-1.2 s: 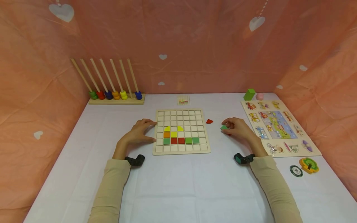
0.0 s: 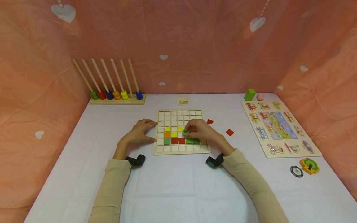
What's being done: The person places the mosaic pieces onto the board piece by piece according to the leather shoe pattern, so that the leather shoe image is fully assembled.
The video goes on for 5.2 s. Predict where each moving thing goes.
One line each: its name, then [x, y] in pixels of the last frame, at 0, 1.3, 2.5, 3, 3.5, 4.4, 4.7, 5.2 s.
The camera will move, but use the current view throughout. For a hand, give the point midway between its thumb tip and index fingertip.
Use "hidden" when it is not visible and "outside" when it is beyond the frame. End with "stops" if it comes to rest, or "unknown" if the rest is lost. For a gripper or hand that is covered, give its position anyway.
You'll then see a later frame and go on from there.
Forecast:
red square mosaic tile: [230, 132] [230, 132] [230, 132] [225, 131] [202, 128] [188, 134] stops
right hand: [183, 135] [181, 135] [228, 133] [224, 132] [201, 130] [187, 136] [190, 130] [206, 120]

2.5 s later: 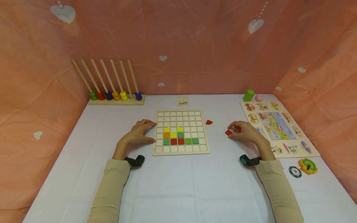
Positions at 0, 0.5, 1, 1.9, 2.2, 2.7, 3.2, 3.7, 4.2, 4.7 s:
red square mosaic tile: [229, 133] [224, 131] [201, 129] [187, 135] stops
red quarter-circle mosaic tile: [209, 122] [209, 122] [209, 122] [209, 122] [209, 121] [209, 120] [208, 121] [206, 121] [195, 133] [194, 135]
right hand: [227, 134] [223, 132] [200, 130] [186, 137] [190, 130] [205, 120] [206, 122] [203, 122] [192, 131] [191, 133]

